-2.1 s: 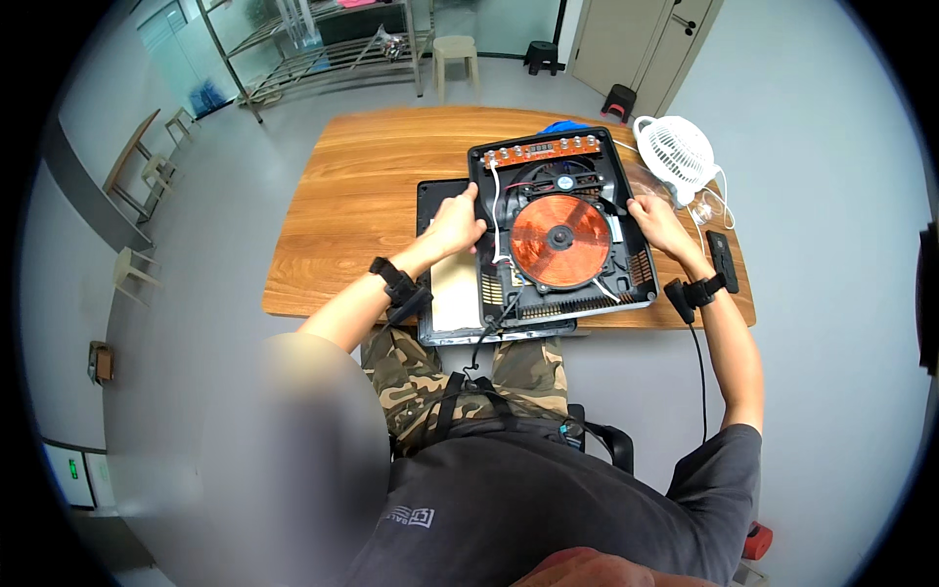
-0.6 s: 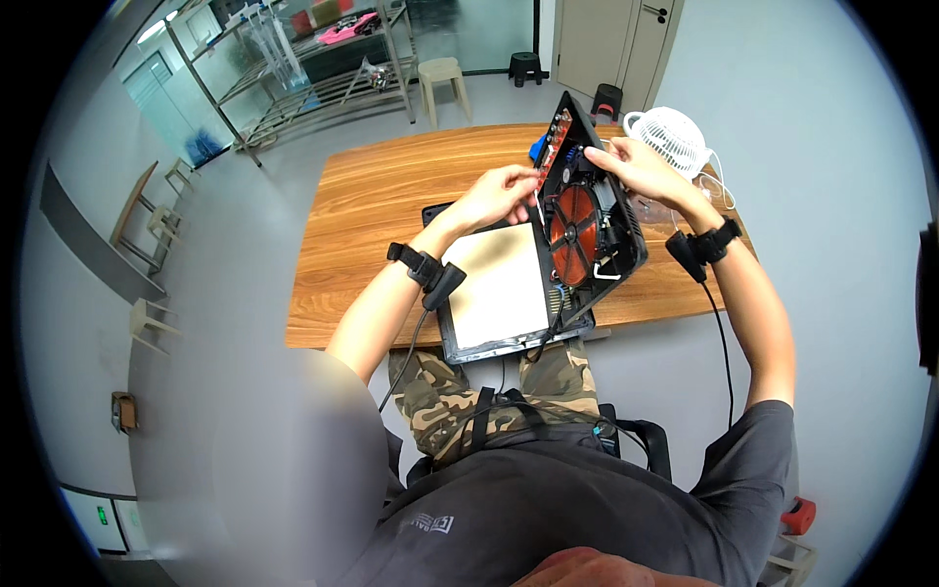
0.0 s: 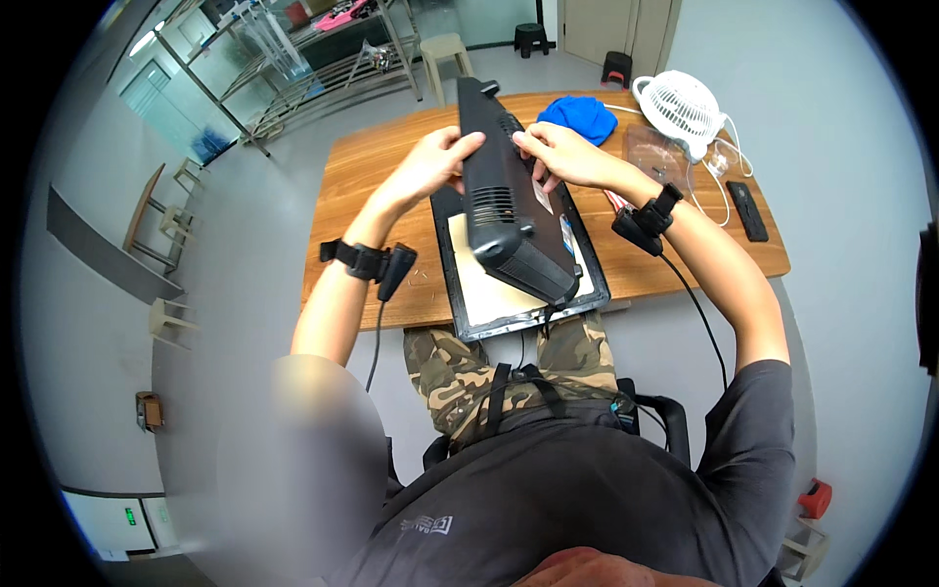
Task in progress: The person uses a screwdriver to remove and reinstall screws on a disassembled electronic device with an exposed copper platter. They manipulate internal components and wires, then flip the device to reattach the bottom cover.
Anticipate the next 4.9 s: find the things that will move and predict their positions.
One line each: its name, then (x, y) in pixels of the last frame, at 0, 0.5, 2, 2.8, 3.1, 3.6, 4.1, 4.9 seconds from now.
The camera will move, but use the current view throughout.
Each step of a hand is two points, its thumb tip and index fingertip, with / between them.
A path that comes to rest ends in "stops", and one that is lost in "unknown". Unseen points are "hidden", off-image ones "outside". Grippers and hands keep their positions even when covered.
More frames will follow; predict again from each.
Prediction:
black induction cooker base housing: (511, 198) (486, 221) (467, 231) (460, 238) (460, 238) (459, 238) (457, 237) (473, 234)
black power cord: (546, 323) (546, 323) (546, 323) (533, 337) (524, 358) (529, 362) (543, 362) (572, 357)
left hand: (479, 135)/(480, 149) (421, 189)/(420, 210) (409, 210)/(403, 230) (405, 219)/(403, 236) (405, 221)/(401, 240) (404, 215)/(405, 236) (401, 217)/(404, 239) (421, 232)/(415, 250)
right hand: (514, 137)/(529, 159) (544, 202)/(560, 231) (518, 216)/(516, 232) (527, 315)/(547, 308) (516, 330)/(536, 322) (519, 327)/(536, 328) (529, 322)/(546, 325) (549, 305)/(564, 305)

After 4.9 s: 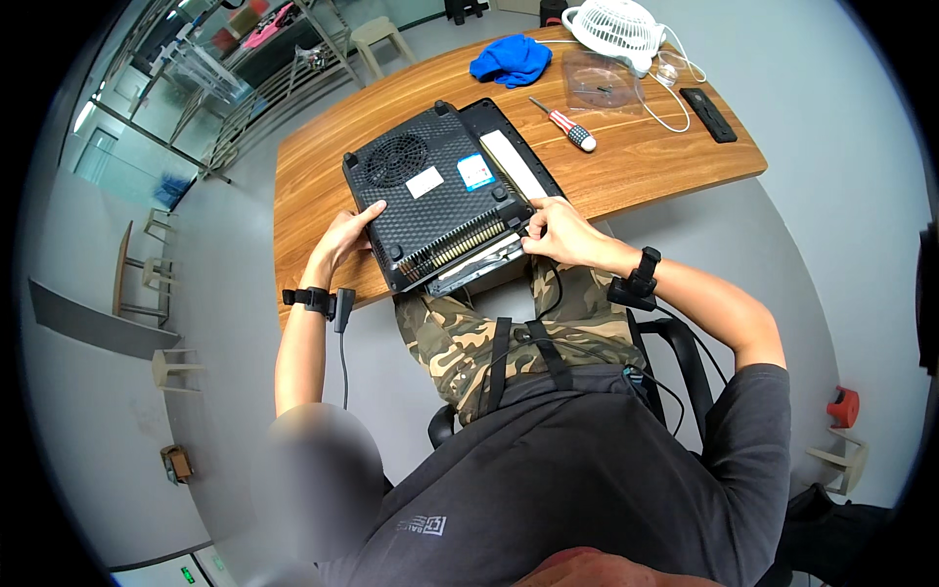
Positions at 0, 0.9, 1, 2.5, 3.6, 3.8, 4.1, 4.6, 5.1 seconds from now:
black induction cooker base housing: (433, 192) (451, 167) (455, 163) (468, 184) stops
black power cord: (558, 291) (575, 277) (578, 276) (584, 280) (576, 282) (579, 283) (577, 282) stops
left hand: (381, 204)/(381, 224) (393, 173)/(391, 188) (397, 167)/(394, 183) (421, 194)/(407, 216) (427, 199)/(409, 217) (426, 200)/(389, 202) (432, 205)/(387, 190) (440, 207)/(391, 190) (443, 211)/(396, 195)
right hand: (525, 245)/(541, 242) (553, 221)/(568, 222) (558, 217)/(572, 219) (565, 239)/(579, 239) (571, 244)/(589, 243) (571, 245)/(588, 243) (571, 245)/(587, 243) (577, 244)/(590, 236) (579, 247)/(586, 222)

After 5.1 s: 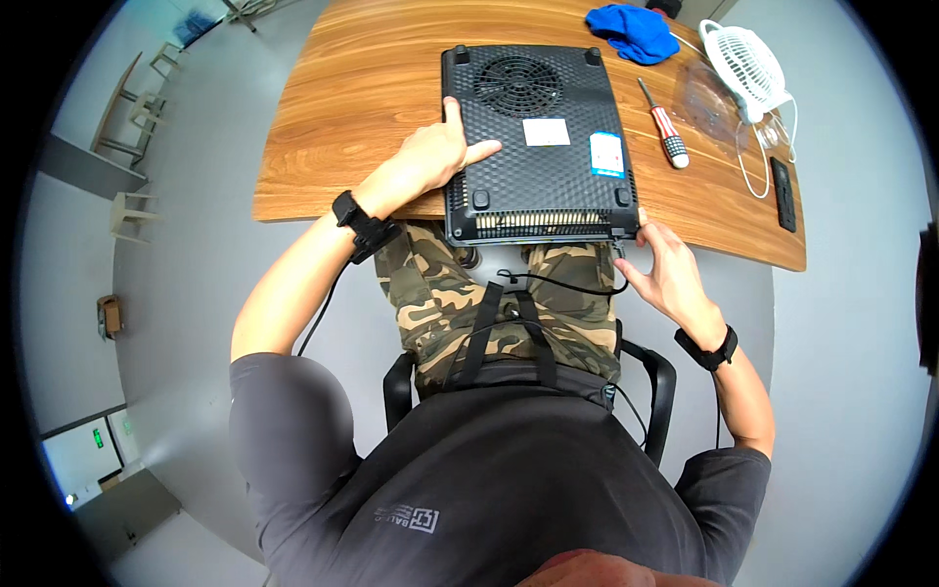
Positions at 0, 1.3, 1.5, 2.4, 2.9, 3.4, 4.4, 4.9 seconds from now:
black induction cooker base housing: (537, 142) (551, 143) (566, 137) (548, 135) (549, 132) (560, 125) (568, 122) (553, 124)
black power cord: (594, 291) (618, 270) stops
left hand: (493, 148)/(442, 105) (473, 140)/(436, 94) (474, 140)/(436, 90) (485, 138)/(441, 93) (477, 112)/(437, 91) (496, 96)/(450, 63) (502, 88)/(446, 59) (476, 88)/(440, 79)
right hand: (625, 263)/(645, 242) (631, 218)/(624, 210) (616, 129)/(615, 128) (578, 113)/(596, 89) (572, 123)/(601, 98) (577, 116)/(596, 89) (591, 127)/(615, 106) (614, 120)/(617, 107)

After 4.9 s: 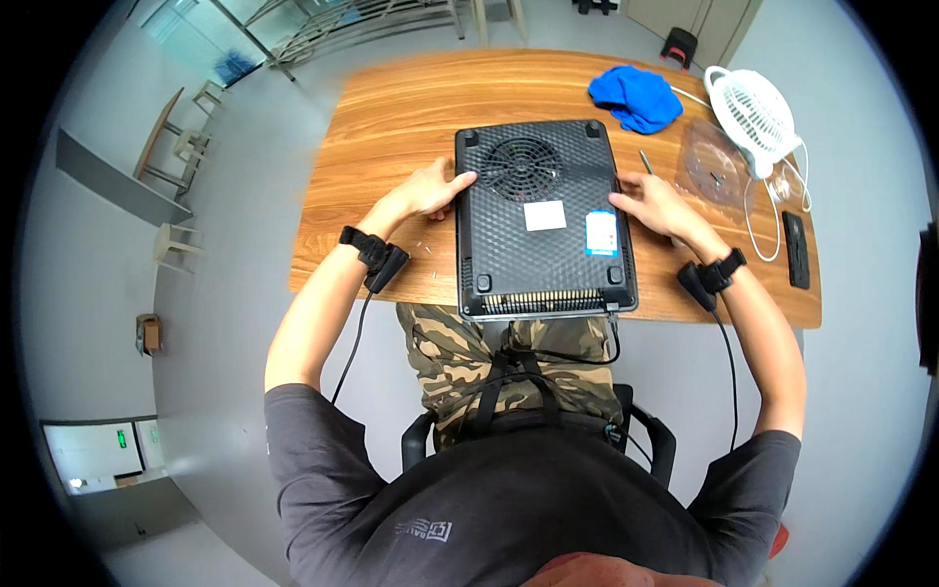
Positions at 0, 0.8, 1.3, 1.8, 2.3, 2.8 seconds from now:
screwdriver with stars-and-stripes handle: (648, 166) (659, 189) (642, 117) (544, 144) stops
left hand: (475, 177)/(446, 163) (423, 249)/(418, 236) (419, 233)/(419, 226) (468, 178)/(468, 172) (478, 180)/(477, 167) (480, 180)/(478, 168)
right hand: (611, 199)/(617, 181) (663, 218)/(677, 195) (665, 141)/(662, 126) (571, 159)/(570, 133) stops

